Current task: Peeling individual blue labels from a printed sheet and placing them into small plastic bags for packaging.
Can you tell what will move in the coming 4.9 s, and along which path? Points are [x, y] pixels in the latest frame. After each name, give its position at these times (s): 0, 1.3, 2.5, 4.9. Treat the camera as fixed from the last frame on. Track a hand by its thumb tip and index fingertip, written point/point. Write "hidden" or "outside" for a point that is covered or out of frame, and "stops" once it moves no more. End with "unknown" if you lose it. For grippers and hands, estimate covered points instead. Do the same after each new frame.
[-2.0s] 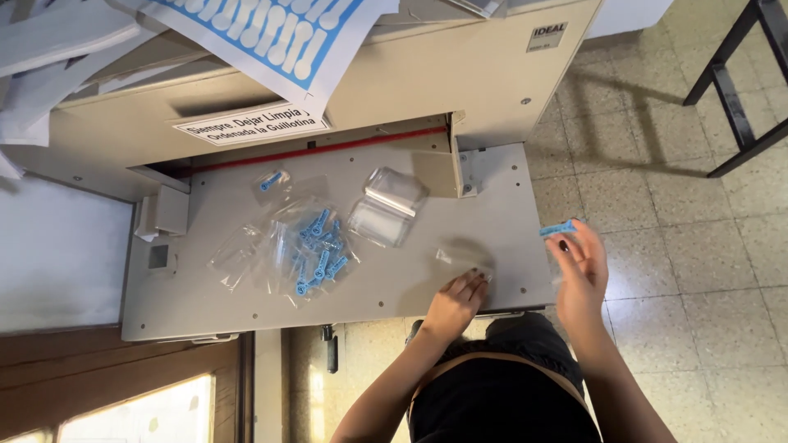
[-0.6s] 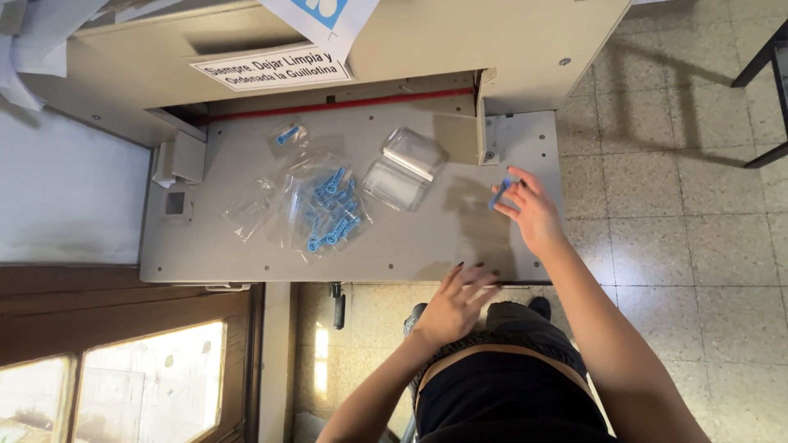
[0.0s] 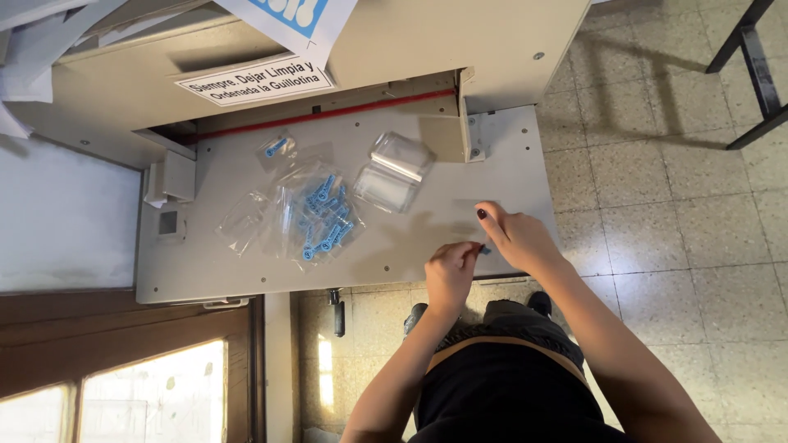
small clear plastic bag: [480, 256] [477, 265] [476, 262] [353, 225]
left hand: [472, 249]/[476, 242] [461, 261]/[461, 262] [461, 258]/[458, 259] [359, 221]/[362, 214]
right hand: [481, 216]/[481, 220] [489, 256]/[493, 260] [485, 251]/[495, 256] unknown

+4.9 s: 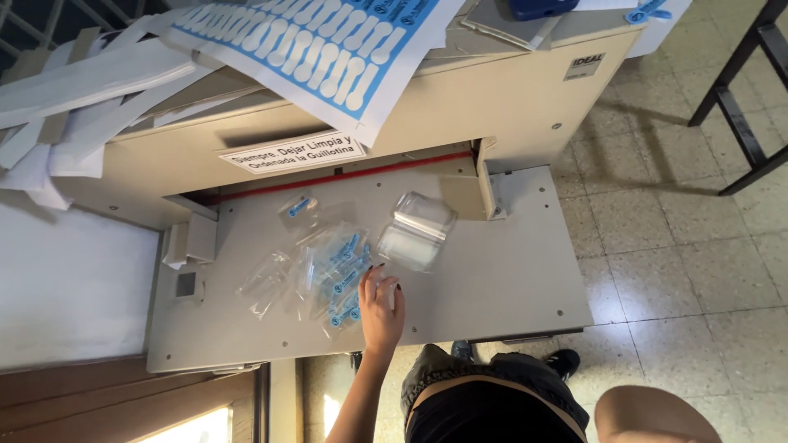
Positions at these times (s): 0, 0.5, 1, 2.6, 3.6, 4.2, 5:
blue printed label sheet: [323, 49] [323, 49] [267, 121] outside outside outside outside
left hand: [392, 286]/[395, 279] [360, 170]/[366, 160] [307, 253]/[303, 230] outside outside outside outside

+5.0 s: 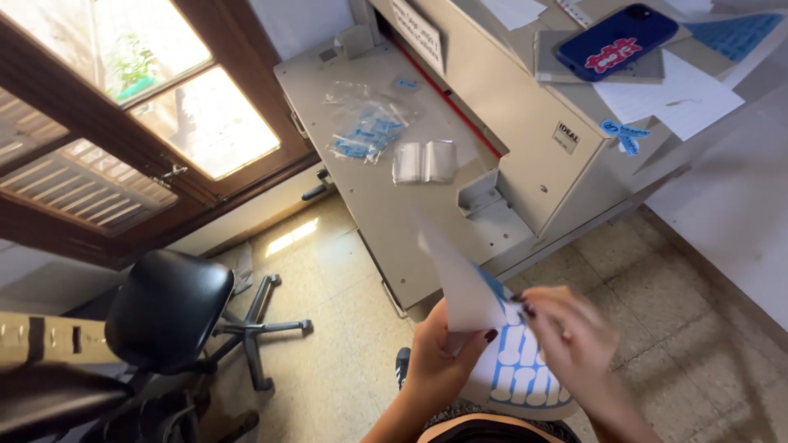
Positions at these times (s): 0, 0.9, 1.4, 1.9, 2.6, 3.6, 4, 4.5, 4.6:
blue printed label sheet: [490, 326] [339, 352] [339, 350] [369, 344] [377, 357] [312, 364] [270, 355] [216, 360] [216, 360]
left hand: [485, 332]/[479, 319] [309, 395]/[267, 384] [312, 389]/[275, 372] [379, 378]/[362, 342] [409, 391]/[391, 359] [355, 406]/[348, 376] [297, 402]/[297, 373] [234, 403]/[243, 372] [231, 403]/[242, 374]
right hand: [535, 307]/[528, 303] [541, 253]/[537, 245] [527, 259]/[526, 236] [429, 340]/[414, 316] [428, 389]/[417, 367] [372, 391]/[371, 388] [320, 384]/[315, 379] [254, 390]/[252, 388] [251, 391]/[248, 389]

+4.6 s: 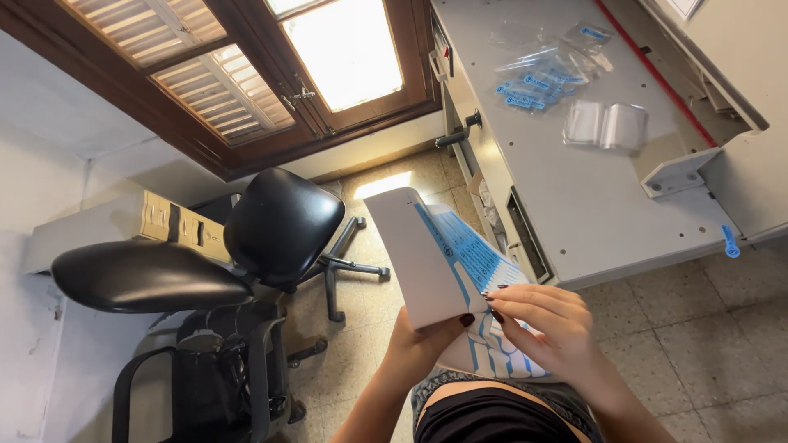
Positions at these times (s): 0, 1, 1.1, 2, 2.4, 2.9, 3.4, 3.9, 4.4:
blue printed label sheet: [452, 271] [422, 270] [418, 276] [418, 350] [404, 315] [409, 255] [424, 203] [441, 169] [404, 153]
strip of used label backing: hidden hidden hidden [517, 316] [490, 275] [541, 239] [570, 246] [596, 263] [555, 235]
left hand: [467, 318]/[471, 292] [421, 284]/[445, 280] [441, 300]/[460, 302] [450, 326]/[454, 332] [439, 266]/[442, 272] [432, 172]/[429, 183] [464, 116]/[427, 120] [440, 59]/[427, 74] [380, 46]/[368, 65]
right hand: [495, 311]/[493, 309] [457, 340]/[445, 285] [469, 317]/[453, 286] [462, 330]/[458, 323] [475, 279]/[463, 272] [521, 259]/[501, 250] [556, 270]/[541, 265] [590, 319]/[579, 307] [586, 399]/[586, 342]

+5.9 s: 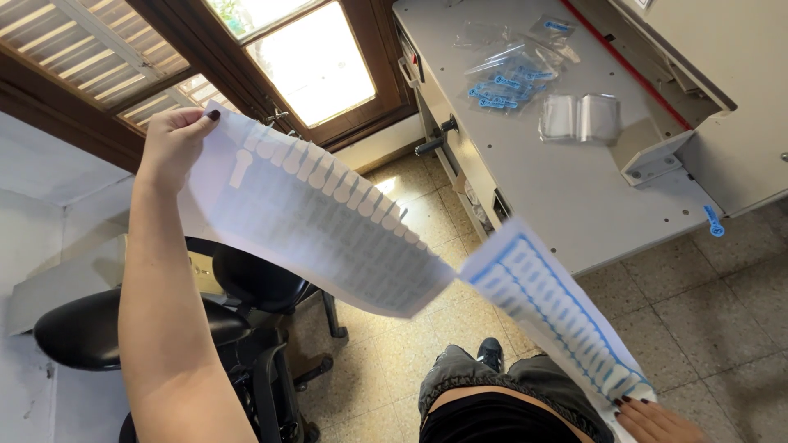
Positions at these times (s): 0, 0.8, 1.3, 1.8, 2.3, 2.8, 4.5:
blue printed label sheet: [314, 221] [429, 247] [508, 282] [595, 290] [592, 290] [676, 308] outside
strip of used label backing: [557, 317] [619, 306] [657, 257] stops
left hand: [217, 113]/[209, 131] [435, 332]/[444, 306] [551, 344]/[543, 309] [584, 306]/[576, 279] [645, 327]/[645, 315] [713, 361]/[700, 352] [703, 232]/[704, 212]
right hand: outside/[614, 415] [560, 331]/[545, 310] [556, 297]/[550, 280] [583, 307]/[567, 290] [624, 313]/[609, 310] [679, 345]/[678, 365] outside

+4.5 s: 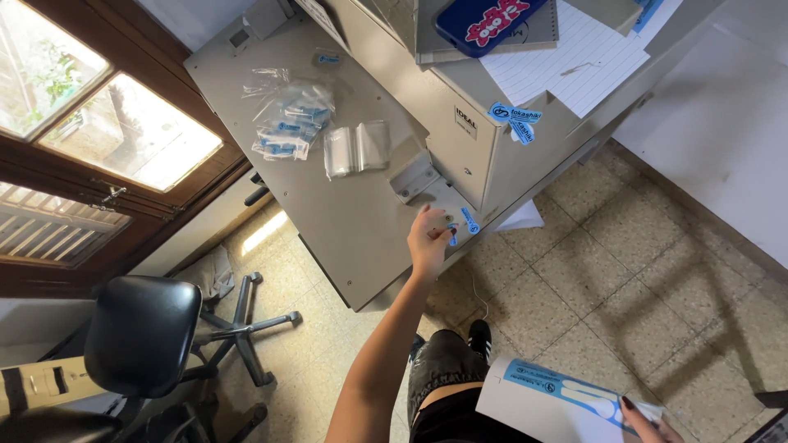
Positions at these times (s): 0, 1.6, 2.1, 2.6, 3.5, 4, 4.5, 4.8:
blue printed label sheet: [566, 404] hidden hidden [551, 370] [555, 374] [562, 352] [536, 312] [539, 320]
small blue label: [451, 235] hidden hidden [541, 277] [467, 231] stops

